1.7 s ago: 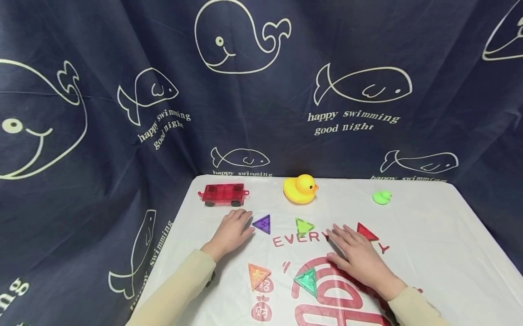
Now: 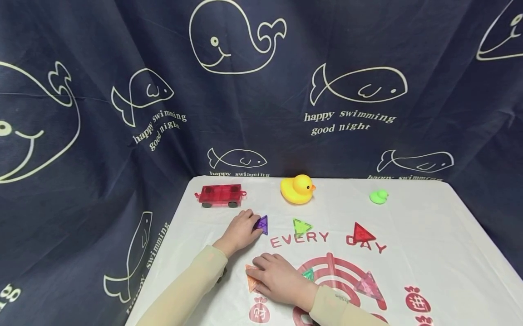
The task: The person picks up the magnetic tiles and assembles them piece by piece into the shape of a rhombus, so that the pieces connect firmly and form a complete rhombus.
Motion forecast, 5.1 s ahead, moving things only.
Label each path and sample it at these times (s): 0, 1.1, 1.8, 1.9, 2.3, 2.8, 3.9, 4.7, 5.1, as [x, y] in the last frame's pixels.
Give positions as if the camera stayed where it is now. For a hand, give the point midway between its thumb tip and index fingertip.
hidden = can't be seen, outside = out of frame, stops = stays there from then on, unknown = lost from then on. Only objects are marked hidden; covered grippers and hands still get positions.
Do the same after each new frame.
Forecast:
orange triangular magnetic tile: [251, 279] [252, 274] [259, 263] [259, 260] [263, 252] [266, 243] [266, 239] stops
left hand: [265, 224] [263, 225] [256, 227] [256, 228] [256, 231] [257, 233] [264, 233] [265, 236] [265, 241]
right hand: [254, 281] [256, 277] [262, 263] [263, 260] [267, 252] [270, 245] [268, 237] stops

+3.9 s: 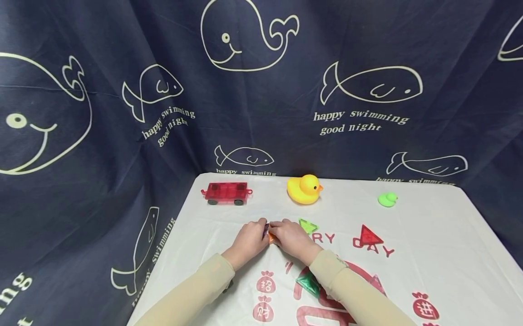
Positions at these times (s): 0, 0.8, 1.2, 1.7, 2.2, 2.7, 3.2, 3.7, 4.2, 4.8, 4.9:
lime green triangular magnetic tile: [307, 225] [307, 225] [307, 225] [307, 225] [306, 226] [305, 226] [306, 227] [306, 226] [302, 226] [297, 227] [295, 227]
right hand: [273, 236] [274, 238] [274, 238] [277, 238] [287, 232] [307, 227] [312, 231] [312, 230] [310, 229] [306, 230] [304, 231]

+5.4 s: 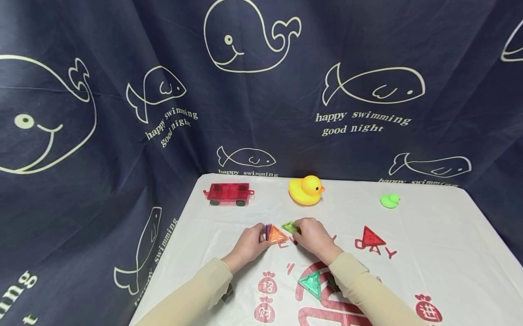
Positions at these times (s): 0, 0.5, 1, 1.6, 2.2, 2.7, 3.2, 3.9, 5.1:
lime green triangular magnetic tile: [290, 227] [284, 227] [280, 227] [280, 228] stops
left hand: [273, 240] [275, 239] [276, 239] [276, 235] [276, 236] [277, 237] [275, 238] [278, 252] [316, 280]
right hand: [300, 235] [292, 236] [288, 233] [287, 234] [287, 236] [287, 236] [287, 235] [314, 231] [375, 240]

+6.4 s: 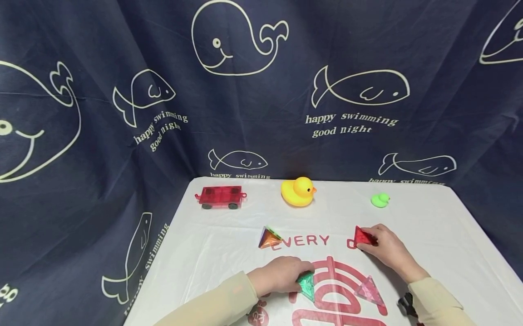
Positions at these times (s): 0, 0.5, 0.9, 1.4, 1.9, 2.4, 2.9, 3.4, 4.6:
teal triangular magnetic tile: [306, 284] [306, 284] [305, 280] [303, 271] [295, 259] [292, 255] [292, 252] [294, 252] [296, 248]
red triangular magnetic tile: [362, 236] [362, 237] [362, 236] [360, 237] [345, 241] [332, 246] [322, 250] [314, 251] [306, 253]
left hand: [314, 283] [313, 284] [311, 280] [304, 276] [294, 264] [294, 259] [294, 259] [293, 263] [298, 259]
right hand: [366, 240] [365, 240] [365, 240] [363, 241] [347, 244] [334, 247] [322, 250] [315, 252] [305, 255]

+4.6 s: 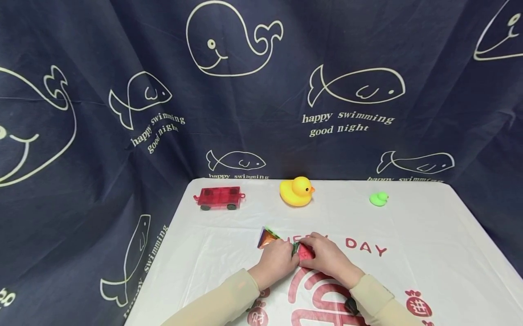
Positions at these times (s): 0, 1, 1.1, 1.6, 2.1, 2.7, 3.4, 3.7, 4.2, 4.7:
right hand: [304, 254] [306, 255] [306, 255] [308, 255] [311, 255] [340, 263] [368, 290] [373, 292] [373, 291] [364, 282]

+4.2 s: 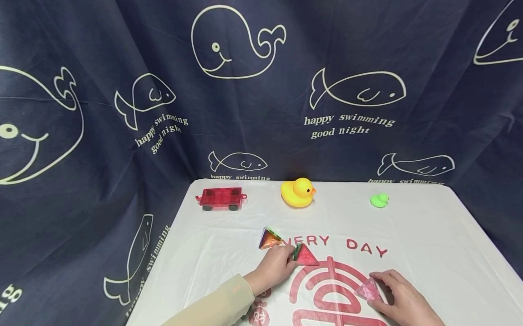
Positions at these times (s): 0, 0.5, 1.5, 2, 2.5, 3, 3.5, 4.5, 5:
pink triangular magnetic tile: [368, 291] [364, 283] [347, 263] [333, 256] [321, 250] [314, 248] [311, 248] stops
right hand: [373, 292] [365, 283] [352, 265] [338, 262] [325, 255] [325, 256] [321, 256] [314, 253] [313, 253]

